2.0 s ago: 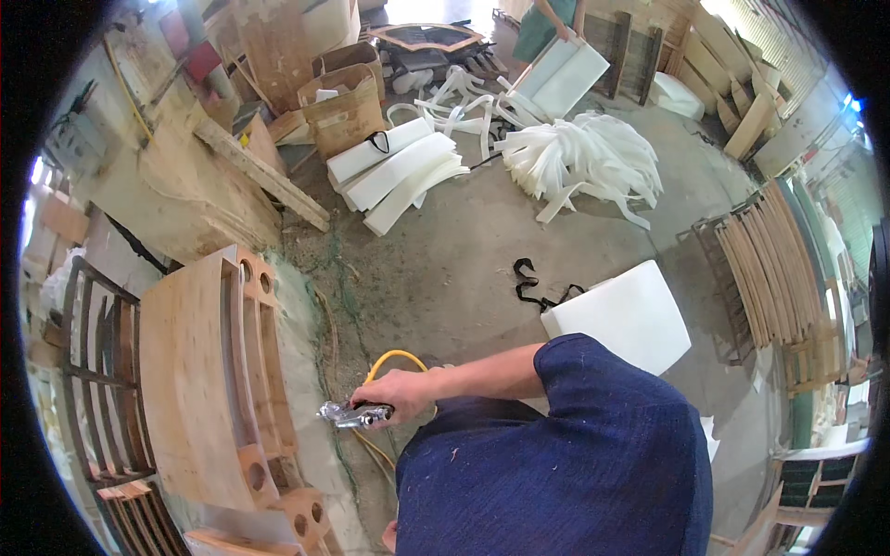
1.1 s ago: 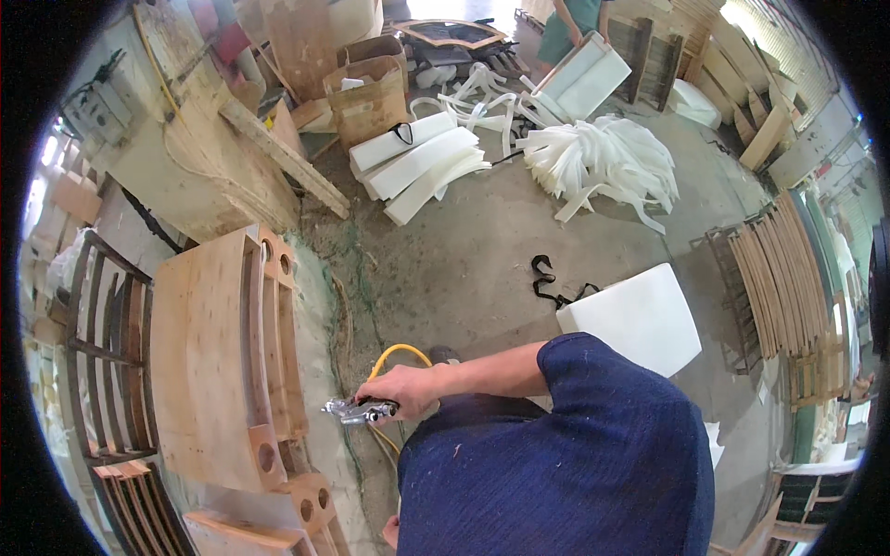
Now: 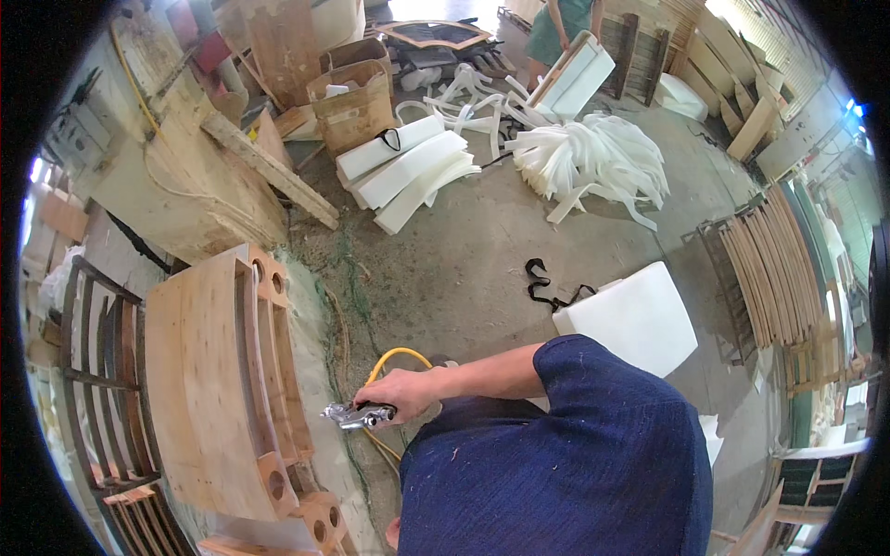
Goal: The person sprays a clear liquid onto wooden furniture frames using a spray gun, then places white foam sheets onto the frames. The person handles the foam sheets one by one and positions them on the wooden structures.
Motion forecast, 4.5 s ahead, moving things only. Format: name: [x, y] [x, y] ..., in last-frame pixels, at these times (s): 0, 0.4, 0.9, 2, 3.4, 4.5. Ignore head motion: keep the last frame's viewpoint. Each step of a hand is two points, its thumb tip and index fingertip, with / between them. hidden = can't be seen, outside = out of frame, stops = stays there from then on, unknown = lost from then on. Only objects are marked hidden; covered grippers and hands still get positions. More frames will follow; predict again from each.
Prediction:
metal spray gun: [360, 414] [368, 411] [368, 406] [353, 359] [367, 330] [334, 480]
yellow and white hoses: [396, 350] [404, 349] [405, 346] [390, 313] [398, 299] [464, 547]
left hand: [407, 519]/[404, 519] [409, 519]/[406, 519] [415, 519]/[410, 519] [413, 494]/[410, 496] [407, 474]/[407, 482] [491, 551]/[485, 549]
right hand: [381, 428]/[357, 407] [386, 426]/[366, 404] [388, 421]/[365, 398] [374, 372]/[350, 353] [389, 344]/[364, 326] [349, 490]/[341, 474]

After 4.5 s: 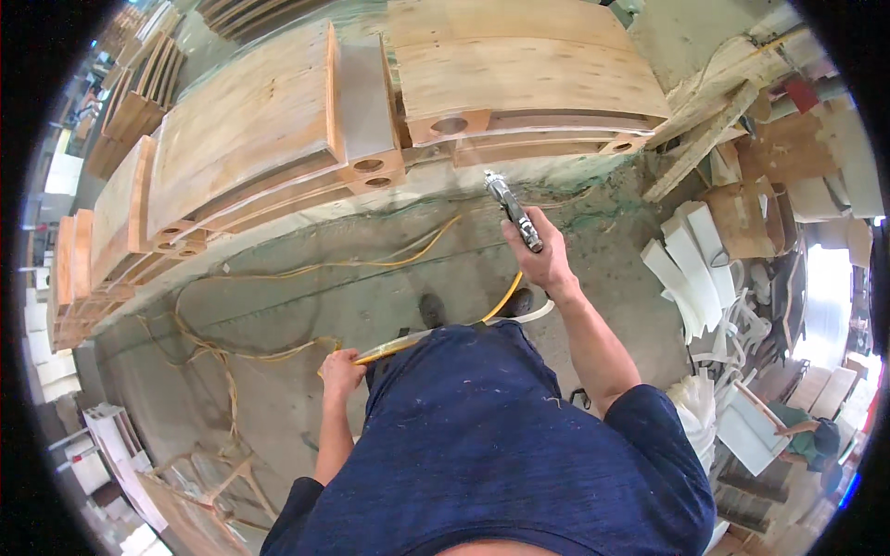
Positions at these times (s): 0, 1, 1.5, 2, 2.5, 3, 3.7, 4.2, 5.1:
metal spray gun: [513, 211] [638, 207] [705, 206] [627, 181] [487, 91] [457, 108] [605, 125] [704, 122] [649, 141]
yellow and white hoses: [389, 349] [443, 327] [517, 310] [497, 316] [409, 299] [369, 290] [415, 258] [540, 224] [474, 265]
left hand: [358, 368]/[358, 360] [401, 337]/[392, 334] [456, 324]/[449, 320] [449, 340]/[446, 336] [390, 326]/[389, 319] [359, 313]/[361, 307] [379, 284]/[375, 282] [476, 255]/[467, 255] [429, 291]/[419, 291]
right hand: [504, 229]/[515, 220] [628, 212]/[628, 219] [697, 206]/[691, 211] [627, 199]/[626, 185] [482, 105]/[494, 102] [450, 129]/[467, 123] [593, 132]/[597, 138] [697, 121]/[692, 129] [638, 146]/[636, 155]

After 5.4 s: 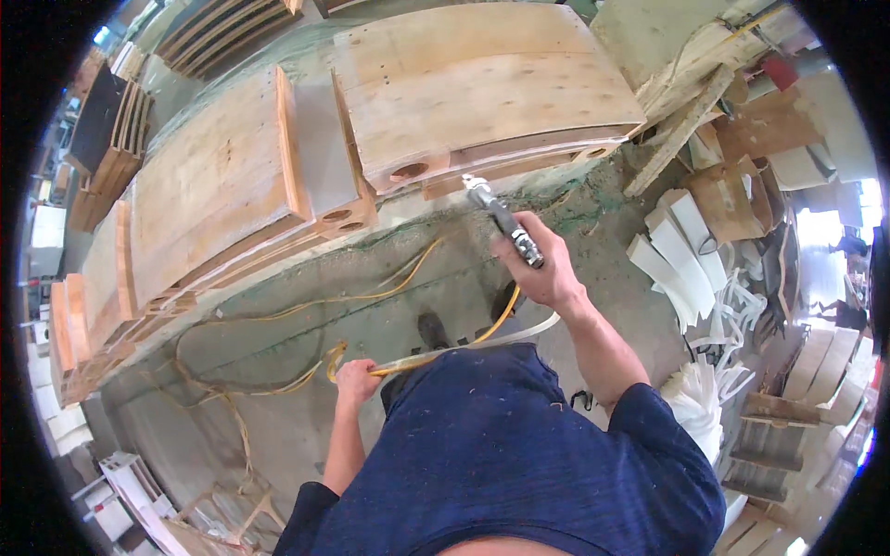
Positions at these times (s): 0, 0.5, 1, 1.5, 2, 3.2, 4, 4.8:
metal spray gun: [501, 218] [577, 249] [676, 233] [492, 251] [467, 200] [767, 173] [613, 91] hidden
yellow and white hoses: [407, 363] [436, 359] [483, 352] [418, 364] [433, 362] [672, 244] [655, 117] [318, 298]
left hand: [383, 372]/[375, 370] [398, 363]/[391, 361] [437, 359]/[427, 359] [391, 368]/[383, 366] [404, 364]/[400, 362] [578, 262]/[574, 261] [586, 308]/[574, 315] [639, 302]/[632, 314]
right hand: [500, 239]/[511, 224] [569, 269]/[576, 261] [671, 240]/[667, 247] [503, 269]/[511, 245] [473, 220]/[486, 200] [758, 175]/[761, 174] [614, 99]/[615, 85] [586, 88]/[586, 87]

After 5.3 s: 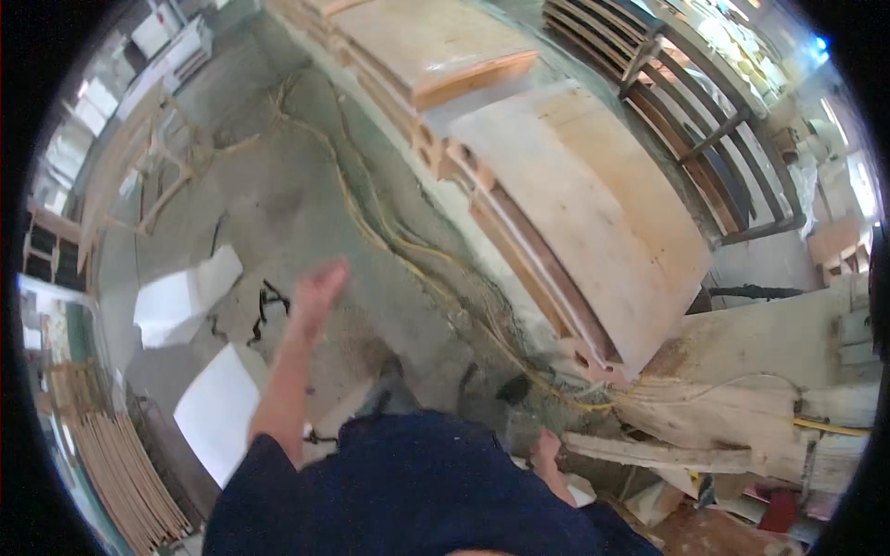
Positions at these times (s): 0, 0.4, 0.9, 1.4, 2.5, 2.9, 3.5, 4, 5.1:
bundle of white foam sheets: [181, 299] [181, 299] [181, 299] [181, 299] [179, 305] [163, 300] [105, 351] [113, 371] [183, 513]
thin stack of white foam sheets: hidden hidden hidden hidden hidden hidden hidden [85, 356] [133, 355]
left hand: [339, 281]/[342, 274] [292, 384]/[294, 385] [338, 501]/[345, 501] [316, 470]/[322, 469] [270, 427]/[282, 430] [207, 392]/[216, 394] [67, 340]/[72, 347] [73, 386]/[75, 383] [165, 547]/[180, 547]
right hand: [541, 428]/[540, 429] [463, 384]/[464, 388] [418, 332]/[425, 333] [347, 364]/[359, 362] [185, 288]/[202, 279] [155, 288]/[166, 276] [71, 335]/[66, 329] [68, 369]/[64, 361] [113, 293]/[116, 292]

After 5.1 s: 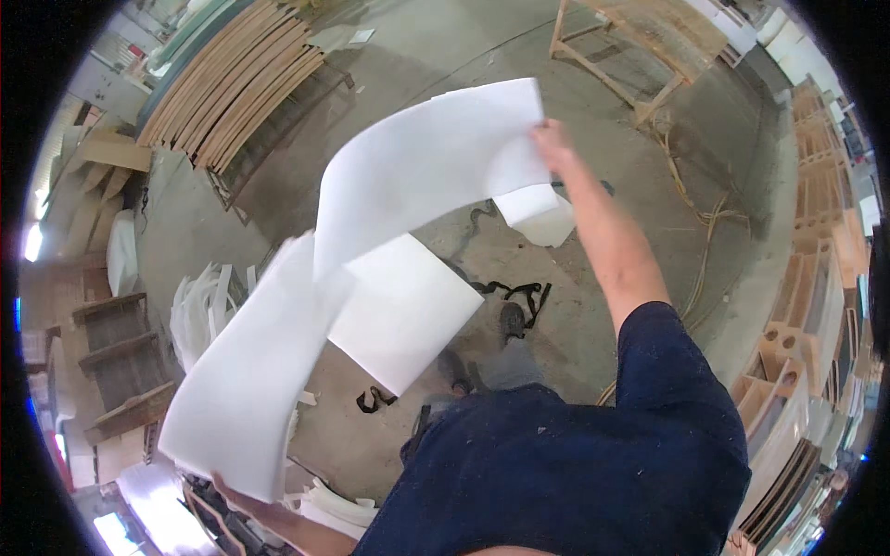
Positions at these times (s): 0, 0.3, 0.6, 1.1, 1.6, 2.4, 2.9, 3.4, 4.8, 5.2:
bundle of white foam sheets: [250, 382] [230, 408] [238, 444] [242, 411] [255, 339] [659, 555] [694, 546] [715, 455] outside outside
thin stack of white foam sheets: [424, 160] [443, 99] [504, 148] [500, 157] [516, 182] [573, 292] [573, 292] hidden hidden hidden
single white foam sheet: hidden hidden hidden hidden hidden hidden hidden [674, 528] outside outside
left hand: [215, 472]/[221, 454] [228, 491]/[231, 484] [234, 491]/[233, 492] [265, 494]/[258, 494] [430, 378]/[352, 294] [623, 517]/[659, 471] [665, 511]/[691, 476] [726, 408]/[738, 380] [747, 529]/[756, 514] [736, 546]/[742, 540]
right hand: [528, 133]/[527, 132] [561, 155]/[561, 157] [554, 181]/[556, 181] [544, 207]/[548, 214] [484, 353]/[467, 277] [636, 509]/[655, 485] [674, 500]/[682, 481] [684, 554]/[686, 547] outside unknown

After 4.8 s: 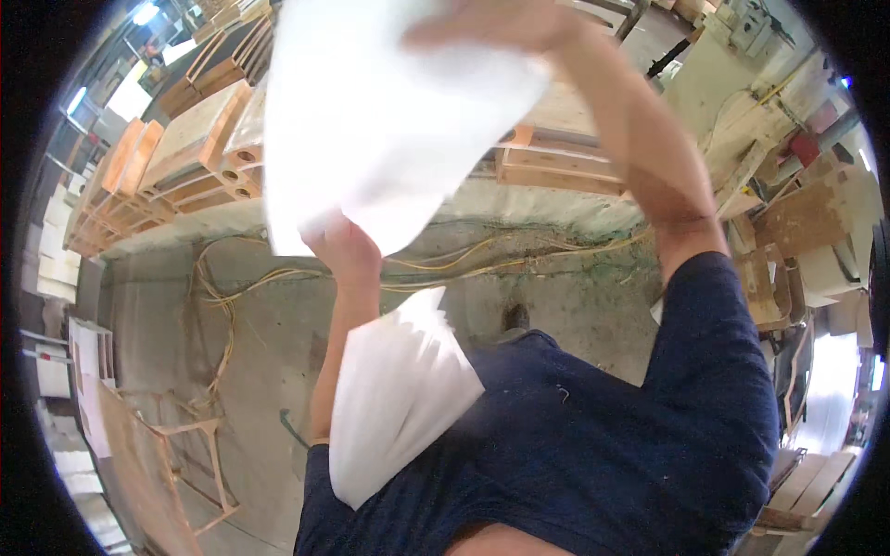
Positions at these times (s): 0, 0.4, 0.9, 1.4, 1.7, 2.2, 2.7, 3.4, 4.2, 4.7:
bundle of white foam sheets: [396, 393] [444, 316] [535, 262] [517, 225] [506, 223] [504, 222] [503, 204] [468, 188] [497, 175] [605, 145]
single white foam sheet: [382, 111] [551, 49] [596, 64] [555, 80] [548, 83] [546, 85] [549, 84] [577, 107] [576, 110] [618, 100]
left hand: [340, 173]/[321, 163] [392, 102]/[380, 95] [497, 96]/[490, 100] [492, 113]/[486, 118] [491, 120]/[485, 124] [490, 124]/[484, 128] [510, 105]/[499, 91] [550, 125]/[542, 109] [569, 137]/[551, 115] [653, 134]/[642, 111]
right hand: [430, 31]/[430, 16] [695, 21]/[688, 19] [701, 82]/[707, 82] [659, 94]/[671, 95] [655, 95]/[666, 96] [653, 96]/[664, 95] [644, 98]/[654, 95] [633, 114]/[642, 114] [619, 120]/[631, 127] [663, 83]/[653, 97]

